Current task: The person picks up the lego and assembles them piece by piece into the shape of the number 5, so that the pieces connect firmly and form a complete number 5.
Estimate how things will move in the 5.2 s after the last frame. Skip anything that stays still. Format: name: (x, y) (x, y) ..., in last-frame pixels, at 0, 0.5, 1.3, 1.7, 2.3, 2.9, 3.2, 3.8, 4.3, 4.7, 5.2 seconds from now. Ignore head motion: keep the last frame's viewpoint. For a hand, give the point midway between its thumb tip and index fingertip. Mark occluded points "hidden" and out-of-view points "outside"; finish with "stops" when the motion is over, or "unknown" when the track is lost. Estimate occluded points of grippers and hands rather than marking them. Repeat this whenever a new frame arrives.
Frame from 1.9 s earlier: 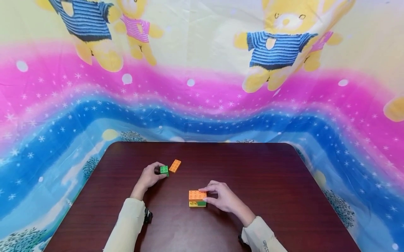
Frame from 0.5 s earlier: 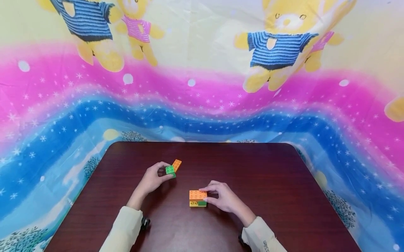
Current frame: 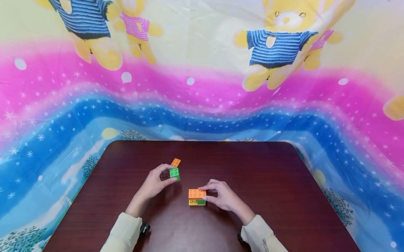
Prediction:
green square lego brick: (174, 174) (181, 178) (188, 184) (192, 187) stops
left hand: (178, 175) (185, 180) (194, 187) (196, 190) stops

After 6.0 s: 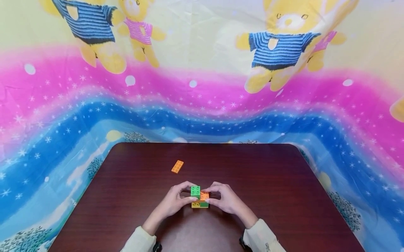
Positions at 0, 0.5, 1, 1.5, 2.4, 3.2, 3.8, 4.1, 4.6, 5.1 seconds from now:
left hand: (200, 194) (200, 194) (200, 194) (200, 194) (178, 169) (178, 163) (180, 166) (180, 166) (179, 166) (183, 165)

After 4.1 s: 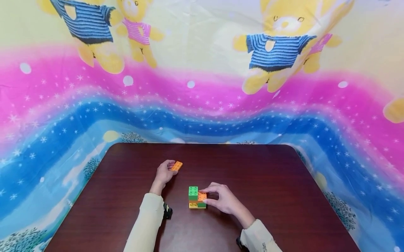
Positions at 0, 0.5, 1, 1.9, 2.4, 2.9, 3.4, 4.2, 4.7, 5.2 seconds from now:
flat orange lego plate: (177, 167) (176, 166) (178, 165) (185, 170) (192, 178) (195, 183) (196, 186) stops
left hand: (177, 167) (177, 166) (180, 165) (187, 171) (193, 178) (195, 183) (197, 186) unknown

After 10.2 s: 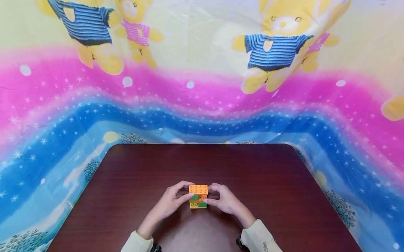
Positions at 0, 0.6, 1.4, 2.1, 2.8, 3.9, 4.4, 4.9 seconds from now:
green square lego brick: (194, 197) (194, 197) (193, 194) (192, 180) (194, 173) stops
flat orange lego plate: (198, 190) (198, 190) (197, 186) (196, 171) (197, 165) (199, 167) stops
yellow, green and orange lego stack: (199, 204) (198, 204) (198, 203) (197, 192) (199, 188) stops
left hand: (196, 191) (196, 193) (195, 187) (193, 172) (195, 165) (196, 169) stops
right hand: (205, 198) (204, 198) (202, 197) (201, 190) (202, 186) (205, 185) stops

